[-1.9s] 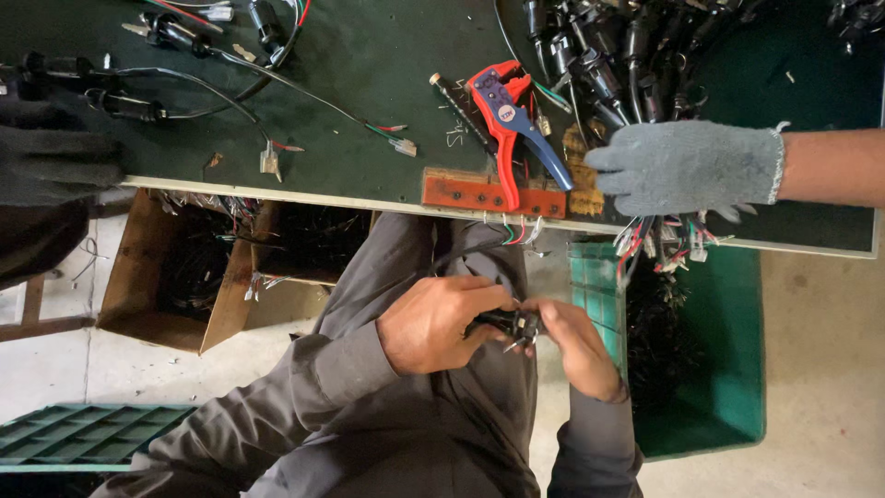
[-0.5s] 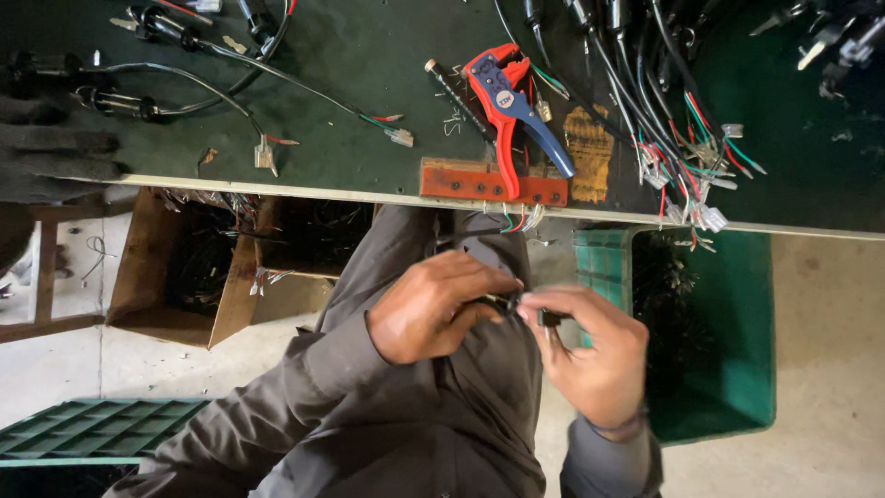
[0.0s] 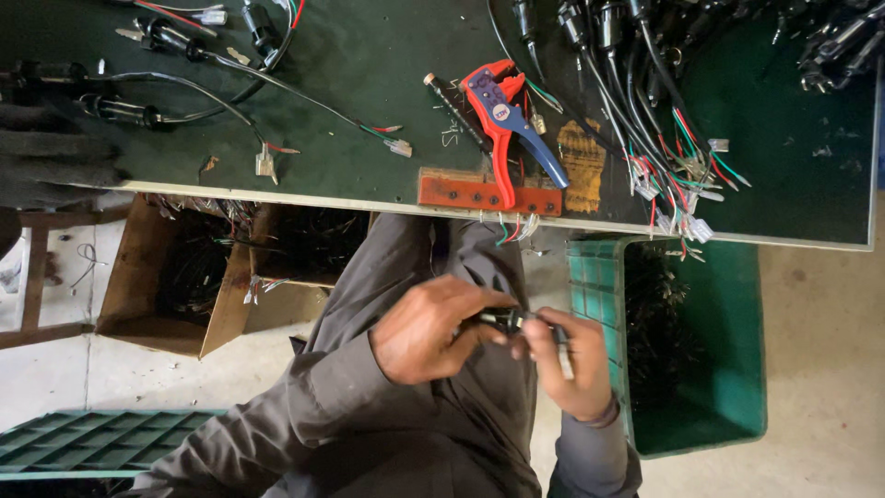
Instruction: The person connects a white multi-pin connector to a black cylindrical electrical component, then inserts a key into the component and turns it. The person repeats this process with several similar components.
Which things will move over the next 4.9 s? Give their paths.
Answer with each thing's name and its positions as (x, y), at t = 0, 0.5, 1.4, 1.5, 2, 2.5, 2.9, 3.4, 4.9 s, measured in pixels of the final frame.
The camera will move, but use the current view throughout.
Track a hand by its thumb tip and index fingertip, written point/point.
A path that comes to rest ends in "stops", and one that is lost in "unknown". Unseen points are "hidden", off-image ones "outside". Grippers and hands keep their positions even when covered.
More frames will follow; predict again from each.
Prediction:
black cylindrical ignition switch with cable: (498, 321) (695, 340) hidden hidden hidden hidden hidden hidden hidden
black cylindrical ignition switch with cable: (260, 28) (260, 28) (262, 8) (289, 48) (473, 320) (470, 291) (456, 282) (461, 283) (440, 237)
left hand: (489, 338)/(508, 305) (469, 356)/(448, 319) (270, 7)/outside (253, 10)/(233, 4) (450, 365)/(469, 332) (504, 297)/(498, 276) (498, 288)/(499, 278) (498, 293)/(501, 282) (479, 227)/(479, 229)
right hand: (534, 326)/(527, 342) (699, 365)/(685, 350) (487, 319)/(478, 310) (491, 320)/(482, 309) (634, 307)/(586, 284) (519, 303)/(500, 300) (531, 296)/(515, 291) (516, 306)/(513, 294) (506, 234)/(511, 235)

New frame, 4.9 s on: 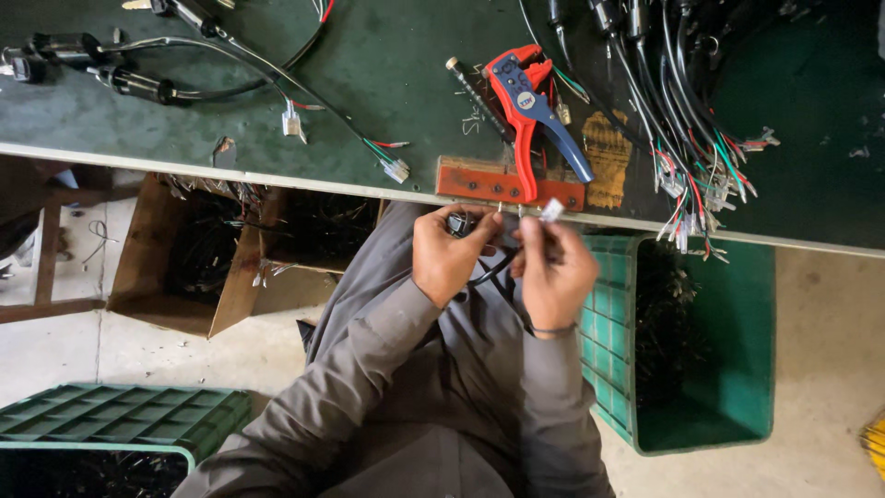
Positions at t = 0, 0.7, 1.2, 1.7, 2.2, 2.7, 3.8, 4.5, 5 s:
black cylindrical ignition switch with cable: (459, 224) (476, 233) (477, 227) (479, 229) (479, 227) (480, 226) (510, 316) (522, 323) (533, 304)
black-headed keys on a ring: hidden hidden hidden hidden hidden hidden (521, 331) (571, 363) (586, 306)
left hand: (498, 215)/(498, 217) (515, 226)/(513, 240) (517, 221)/(515, 237) (516, 219)/(514, 233) (518, 218)/(515, 229) (512, 218)/(512, 226) (491, 326)/(510, 308) (492, 326)/(528, 302) (520, 320)/(546, 283)
right hand: (526, 224)/(531, 225) (539, 224)/(548, 227) (556, 227)/(549, 235) (553, 226)/(546, 238) (544, 229)/(535, 233) (526, 229)/(511, 228) (517, 332)/(519, 331) (577, 393)/(590, 386) (581, 310)/(584, 305)

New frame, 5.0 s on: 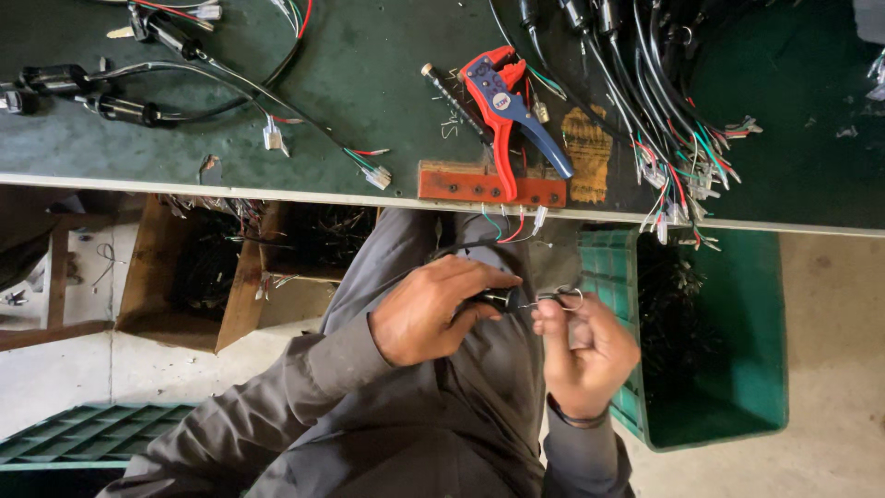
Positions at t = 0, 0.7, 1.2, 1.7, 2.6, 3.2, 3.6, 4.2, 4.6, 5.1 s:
black cylindrical ignition switch with cable: (498, 299) (515, 308) (545, 200) (579, 75) stops
black cylindrical ignition switch with cable: (173, 36) (173, 36) (173, 36) (169, 47) (421, 270) (445, 286) (447, 272) (434, 235) (432, 229) (452, 237)
black-headed keys on a ring: (556, 299) (543, 300) hidden hidden (553, 50) stops
black-headed keys on a ring: (133, 29) (133, 29) (133, 29) (226, 105) (416, 259) (445, 275) (450, 262) (434, 225) (432, 221) (452, 229)
left hand: (493, 317)/(514, 278) (494, 334)/(519, 293) (466, 366)/(434, 323) (208, 78)/(220, 57) (461, 291)/(463, 255) (494, 290)/(491, 283) (490, 271)/(488, 266) (475, 230)/(478, 235) (474, 220)/(477, 226) (495, 233)/(497, 242)
right hand: (556, 304)/(560, 298) (548, 299)/(529, 308) (794, 285)/(770, 299) (649, 214)/(641, 208) (523, 311)/(498, 306) (533, 297)/(534, 284) (509, 281)/(511, 283) (498, 228)/(508, 235) (496, 225)/(503, 223) (514, 225)/(524, 226)

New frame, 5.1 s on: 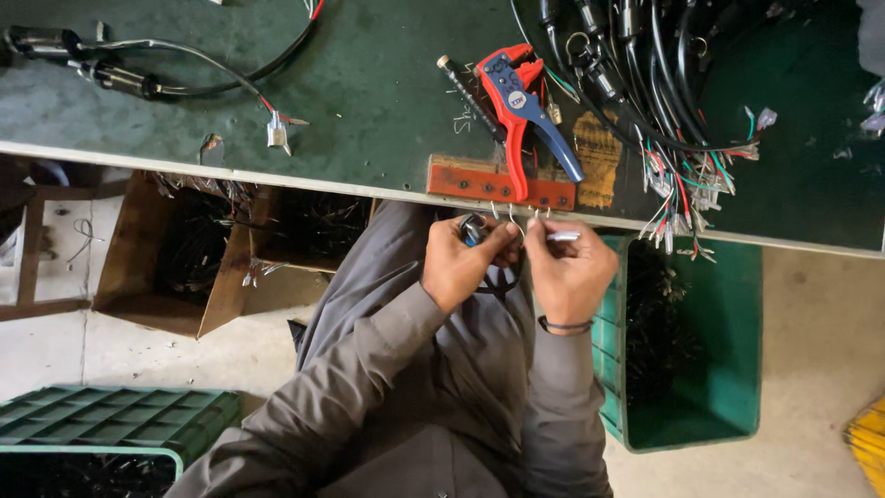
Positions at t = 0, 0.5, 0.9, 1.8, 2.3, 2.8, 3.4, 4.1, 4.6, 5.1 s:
black cylindrical ignition switch with cable: (472, 231) (467, 225) (468, 225) (463, 221) (465, 220) (464, 218) (530, 310) (527, 329) (530, 334) (529, 312)
black-headed keys on a ring: (474, 223) (470, 217) (469, 216) (468, 212) (470, 211) (469, 210) (502, 260) (547, 331) (552, 346) (621, 349)
left hand: (511, 229)/(512, 238) (506, 220)/(509, 229) (503, 217)/(504, 229) (505, 213)/(498, 223) (505, 210)/(500, 219) (505, 206)/(499, 206) (498, 346)/(512, 331) (505, 337)/(506, 313) (515, 345)/(511, 317) (503, 319)/(533, 287)
right hand: (531, 222)/(540, 224) (545, 221)/(559, 212) (548, 222)/(551, 223) (523, 218)/(516, 217) (526, 224)/(520, 217) (512, 217)/(500, 217) (537, 267)/(514, 282) (524, 333)/(531, 319) (545, 346)/(545, 328) (582, 332)/(590, 319)

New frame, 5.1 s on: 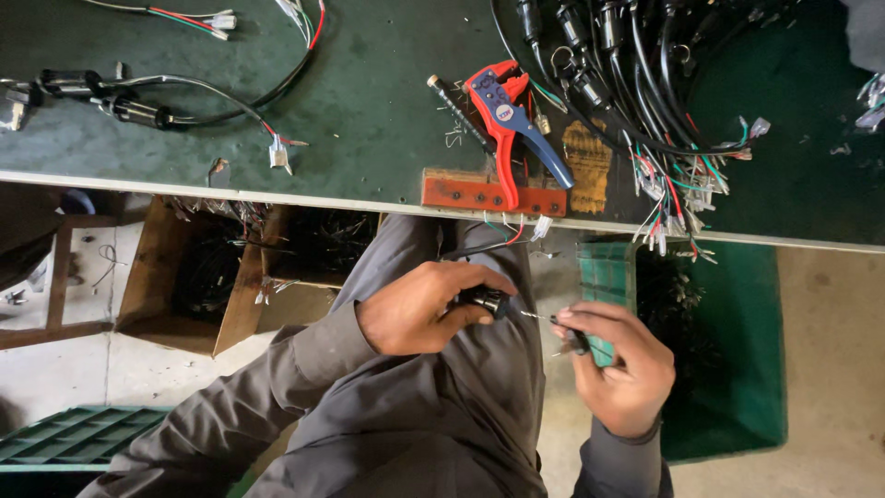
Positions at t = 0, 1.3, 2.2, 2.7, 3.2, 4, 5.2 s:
black cylindrical ignition switch with cable: (478, 300) (483, 304) (515, 327) hidden hidden hidden hidden
black cylindrical ignition switch with cable: (71, 83) (71, 83) (71, 83) (71, 83) (63, 37) (437, 262) (427, 272)
black-headed keys on a ring: (570, 333) (549, 348) (541, 317) hidden hidden hidden hidden
left hand: (485, 321)/(512, 288) (474, 319)/(514, 295) (523, 341)/(536, 290) (391, 182)/(378, 201) (130, 51)/(119, 28) (471, 271)/(464, 235) (474, 273)/(473, 269)
right hand: (567, 333)/(571, 318) (565, 347)/(544, 315) (561, 306)/(560, 317) (732, 129)/(733, 122) (583, 247)/(576, 233) (524, 300)/(493, 291) (497, 286)/(496, 276)

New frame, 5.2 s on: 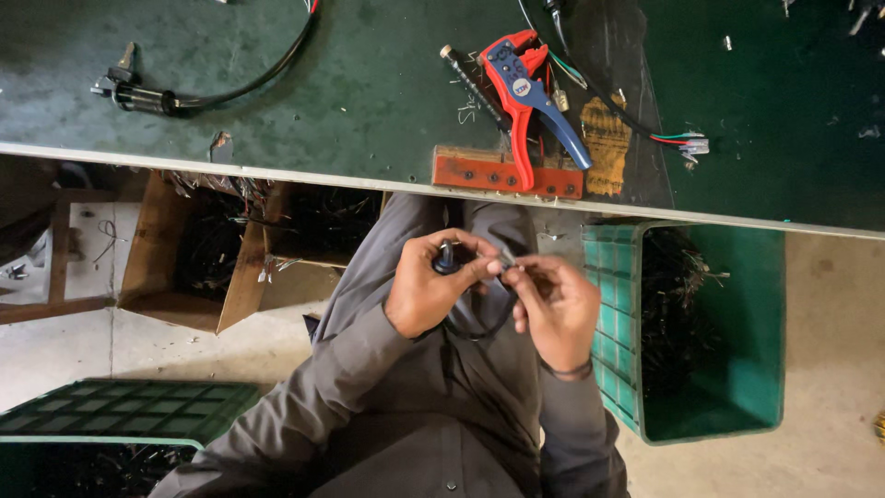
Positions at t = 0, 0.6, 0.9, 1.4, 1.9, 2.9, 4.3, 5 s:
black cylindrical ignition switch with cable: (445, 259) (451, 231) (445, 226) (452, 217) (454, 215) (470, 220) stops
left hand: (494, 260)/(492, 255) (497, 227)/(497, 225) (488, 222)/(492, 215) (495, 210)/(498, 215) (494, 204)/(498, 211) (513, 215)/(516, 225) (512, 211)/(514, 222) (514, 210)/(509, 219)
right hand: (516, 274)/(515, 262) (509, 256)/(504, 247) (527, 234)/(533, 230) (518, 212)/(526, 223) (531, 215)/(543, 212) (538, 217)/(545, 217) (558, 212)/(557, 211) (549, 217)/(544, 217)

